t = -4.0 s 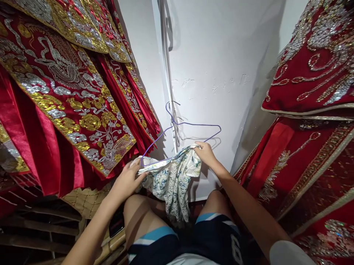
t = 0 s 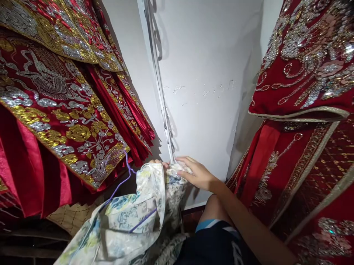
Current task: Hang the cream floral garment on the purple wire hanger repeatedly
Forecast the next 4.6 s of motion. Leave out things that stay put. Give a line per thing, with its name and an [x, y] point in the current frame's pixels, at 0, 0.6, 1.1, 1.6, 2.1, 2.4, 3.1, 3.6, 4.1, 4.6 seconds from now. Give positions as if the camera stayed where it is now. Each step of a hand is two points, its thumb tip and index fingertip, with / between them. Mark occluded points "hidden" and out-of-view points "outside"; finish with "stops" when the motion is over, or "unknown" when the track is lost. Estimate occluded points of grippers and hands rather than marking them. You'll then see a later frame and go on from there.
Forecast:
cream floral garment: [136, 217] [174, 171] [175, 180] [167, 177] [168, 174] [173, 174] [171, 185] [168, 178] [181, 184] [183, 209]
purple wire hanger: [164, 138] [174, 129] [159, 144] stops
right hand: [178, 173]/[174, 166] [217, 133]/[217, 138] [227, 157]/[227, 158] [174, 189]/[177, 202] [179, 196]/[180, 202] [176, 175]/[176, 178] [171, 147]/[171, 150] [173, 170]/[177, 173] [188, 181]/[191, 187] [186, 188]/[190, 193]

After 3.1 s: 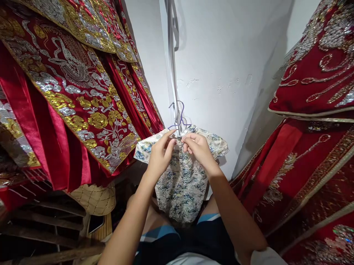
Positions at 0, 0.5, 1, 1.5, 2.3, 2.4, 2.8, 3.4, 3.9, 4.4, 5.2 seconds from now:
cream floral garment: [181, 175] [177, 169] [189, 177] [192, 199] [199, 229] [202, 222] [188, 191] [170, 193] [181, 188] [182, 181] [190, 180]
purple wire hanger: [179, 130] [179, 130] [179, 130] [179, 130] [179, 130] [179, 130] [179, 130] [179, 130] [179, 130] [179, 130] [197, 133]
left hand: [174, 142]/[178, 134] [127, 141]/[129, 142] [154, 177]/[153, 176] [209, 192]/[211, 200] unknown
right hand: [183, 139]/[182, 142] [182, 162]/[187, 165] [196, 174]/[199, 180] [194, 180]/[197, 185] [194, 204]/[195, 209] [202, 202]/[201, 205] [206, 158]/[208, 161] [186, 150]/[184, 150] [202, 162]/[194, 148] [203, 158]/[194, 155] [222, 151]/[236, 127]

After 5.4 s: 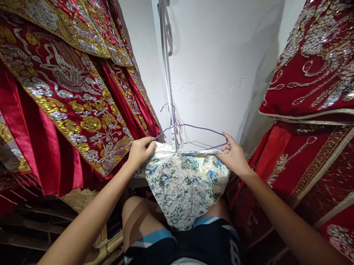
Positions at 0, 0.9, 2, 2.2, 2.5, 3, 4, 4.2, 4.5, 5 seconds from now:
cream floral garment: [184, 184] [183, 176] hidden hidden hidden [168, 177] [170, 170] [173, 171] stops
purple wire hanger: [185, 138] [177, 137] hidden hidden hidden [171, 140] stops
left hand: [153, 144]/[157, 143] [142, 147]/[142, 144] unknown

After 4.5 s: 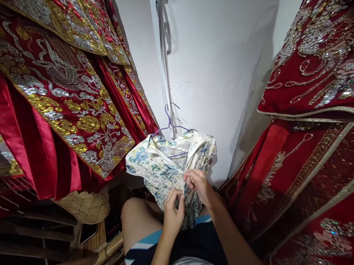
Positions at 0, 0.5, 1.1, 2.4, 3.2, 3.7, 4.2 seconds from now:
cream floral garment: [171, 173] [174, 172] [177, 176] [178, 168] [175, 196] [182, 197] [177, 185]
left hand: [183, 196]/[185, 199] [185, 199]/[185, 206] [176, 145]/[180, 142] [147, 174]/[149, 174] [156, 178]/[157, 184] [173, 183]/[175, 173] unknown
right hand: [185, 172]/[184, 181] [183, 139]/[181, 145] [183, 144]/[181, 152] [175, 167]/[173, 155] [160, 179]/[166, 187] [177, 188]/[174, 180] [189, 155]/[185, 146]

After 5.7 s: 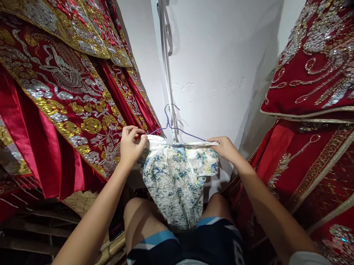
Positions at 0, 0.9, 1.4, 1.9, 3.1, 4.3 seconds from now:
cream floral garment: [178, 178] [178, 176] [183, 177] [182, 176] [179, 169] [167, 172]
purple wire hanger: [173, 136] [172, 135] [173, 136] [174, 137] [185, 130] [171, 138]
left hand: [146, 136]/[145, 135] [142, 135]/[144, 138] [150, 137]/[152, 141] [151, 141]/[150, 143] unknown
right hand: [206, 145]/[205, 144] [211, 144]/[212, 149] unknown

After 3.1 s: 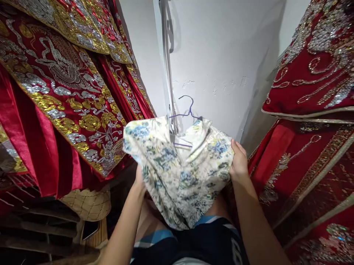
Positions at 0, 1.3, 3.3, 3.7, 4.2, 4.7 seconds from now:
cream floral garment: [178, 168] [166, 171] [185, 165] [191, 177] [182, 194] [172, 183]
purple wire hanger: [185, 129] [171, 137] stops
right hand: [229, 139]/[227, 141] [176, 173]/[180, 180] [183, 169]/[185, 175] [194, 177]/[200, 184] [183, 170]/[182, 170] [186, 145]/[185, 148]

